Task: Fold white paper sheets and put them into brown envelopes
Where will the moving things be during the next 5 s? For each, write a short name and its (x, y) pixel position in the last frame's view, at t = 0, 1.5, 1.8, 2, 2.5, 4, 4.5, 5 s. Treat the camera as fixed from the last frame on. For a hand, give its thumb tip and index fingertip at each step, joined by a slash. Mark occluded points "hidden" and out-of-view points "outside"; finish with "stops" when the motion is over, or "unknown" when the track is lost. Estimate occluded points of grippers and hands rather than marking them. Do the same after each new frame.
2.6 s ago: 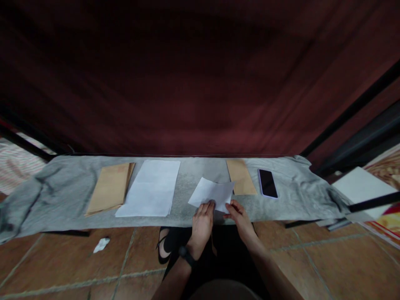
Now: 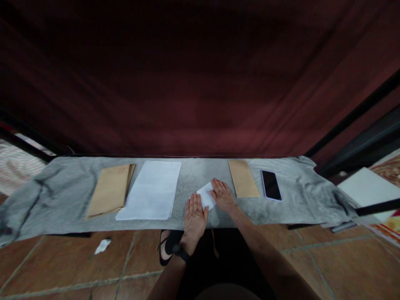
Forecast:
left hand: (205, 208)/(199, 196) (198, 199)/(195, 197) (199, 205)/(195, 196) (198, 206)/(195, 196) (217, 205)/(215, 194) (208, 199)/(203, 188) (202, 200)/(197, 189) (217, 213)/(216, 199)
right hand: (212, 192)/(212, 182) (221, 194)/(219, 193) unknown

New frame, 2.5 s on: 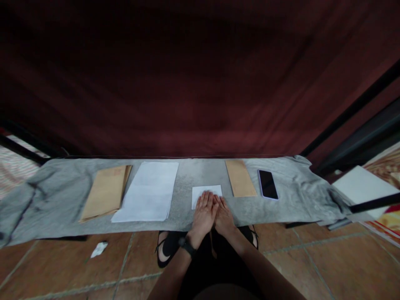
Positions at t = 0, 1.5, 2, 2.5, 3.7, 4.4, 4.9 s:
left hand: (214, 205)/(211, 195) (205, 200)/(200, 189) (199, 201)/(194, 190) (214, 214)/(213, 200) (197, 207)/(195, 199) (198, 196)/(197, 191) (196, 201)/(192, 202)
right hand: (210, 212)/(206, 199) (213, 199)/(214, 188) (219, 203)/(221, 191) (221, 205)/(221, 193) (219, 215)/(218, 203) (219, 200)/(214, 200) (215, 199)/(212, 198)

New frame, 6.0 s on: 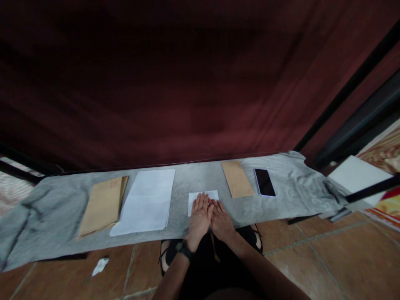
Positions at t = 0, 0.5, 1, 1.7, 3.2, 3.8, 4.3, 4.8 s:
left hand: (210, 207)/(208, 198) (198, 206)/(193, 195) (197, 207)/(193, 195) (206, 218)/(204, 203) (205, 220)/(202, 205) (208, 211)/(206, 197) (199, 214)/(194, 199) (198, 214)/(194, 201)
right hand: (207, 217)/(203, 205) (214, 209)/(214, 197) (208, 205)/(209, 192) (218, 207)/(217, 196) (220, 214)/(213, 214) (212, 208)/(211, 197) (217, 208)/(217, 196) (215, 199)/(211, 192)

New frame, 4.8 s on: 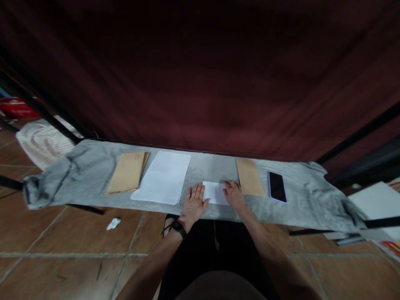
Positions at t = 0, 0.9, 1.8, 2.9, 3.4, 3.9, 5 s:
folded white paper sheet: (215, 193) (219, 185) (223, 190) (218, 193) (217, 193) (216, 192) (218, 188)
brown envelope: (127, 172) (127, 172) (127, 172) (127, 172) (117, 175) (132, 192) (205, 211)
left hand: (208, 199)/(205, 186) (207, 196)/(202, 184) (213, 198)/(211, 197) (180, 187)/(181, 179) (121, 187)/(110, 190) (141, 204)/(134, 211) (210, 231)/(215, 197)
right hand: (225, 190)/(223, 183) (229, 189)/(230, 192) (227, 194)/(227, 192) (230, 197)/(230, 187) (228, 198)/(226, 190) (216, 199)/(217, 191) (224, 210)/(220, 208)

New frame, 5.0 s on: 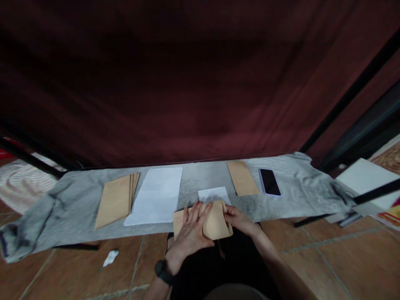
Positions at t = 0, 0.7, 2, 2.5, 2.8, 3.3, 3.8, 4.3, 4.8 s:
folded white paper sheet: (214, 196) (214, 196) (214, 196) (215, 195) (215, 198) (222, 195) (229, 199) (227, 200) (231, 191)
brown envelope: (202, 222) (209, 215) (210, 216) (195, 217) (177, 224) (177, 222) (183, 216) (183, 216) (186, 215)
left hand: (211, 242)/(210, 205) (216, 228)/(220, 200) (214, 226)/(222, 203) (204, 229)/(204, 201) (187, 232)/(184, 204) (188, 230)/(187, 202) (194, 227)/(192, 197) (192, 225)/(189, 197) (192, 226)/(193, 198)
right hand: (220, 217)/(216, 216) (231, 206)/(229, 205) unknown

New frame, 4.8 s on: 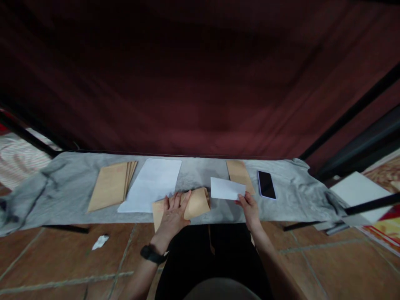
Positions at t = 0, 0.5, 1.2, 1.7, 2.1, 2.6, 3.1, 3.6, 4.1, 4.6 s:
folded white paper sheet: (227, 189) (221, 196) (220, 197) (220, 193) (222, 194) (222, 192) hidden hidden hidden hidden
brown envelope: (181, 208) (182, 207) (187, 206) (196, 204) (197, 204) (198, 202) (199, 201) (200, 200) (206, 181) (207, 184)
left hand: (185, 219)/(189, 192) (187, 217)/(188, 191) (191, 217)/(192, 191) (201, 217)/(202, 190) (201, 217)/(203, 190) (201, 217)/(205, 190) (201, 215)/(206, 191) (202, 214)/(207, 190) (210, 206)/(218, 191) (211, 207)/(217, 194)
right hand: (239, 194)/(239, 193) (234, 199)/(232, 199) (229, 201)/(230, 205) (221, 199)/(220, 205) (220, 203)/(218, 207) (220, 201)/(218, 202) (222, 200)/(219, 202) (222, 197)/(223, 194) (223, 194)/(224, 195) (216, 200)/(216, 198)

